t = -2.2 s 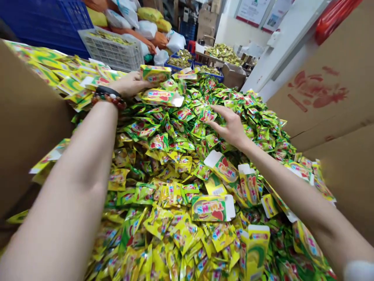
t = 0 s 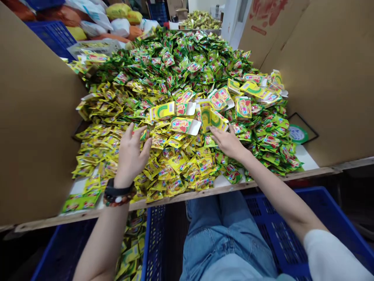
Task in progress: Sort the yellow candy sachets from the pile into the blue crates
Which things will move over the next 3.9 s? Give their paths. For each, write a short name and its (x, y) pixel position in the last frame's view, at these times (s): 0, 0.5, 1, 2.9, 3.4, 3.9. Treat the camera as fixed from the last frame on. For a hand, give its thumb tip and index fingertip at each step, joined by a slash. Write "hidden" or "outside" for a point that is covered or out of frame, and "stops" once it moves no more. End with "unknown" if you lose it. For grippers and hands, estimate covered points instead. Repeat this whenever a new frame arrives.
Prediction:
empty blue plastic crate: (298, 230) (298, 230) hidden outside stops
left hand: (153, 141)/(150, 131) (185, 196)/(189, 193) (207, 188)/(209, 197) unknown
right hand: (214, 137)/(207, 130) (276, 181)/(270, 175) unknown

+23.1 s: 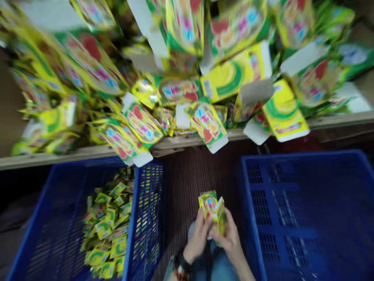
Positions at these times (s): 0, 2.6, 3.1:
left hand: (210, 219)/(209, 207) (225, 168)/(215, 156) (219, 174)/(219, 161)

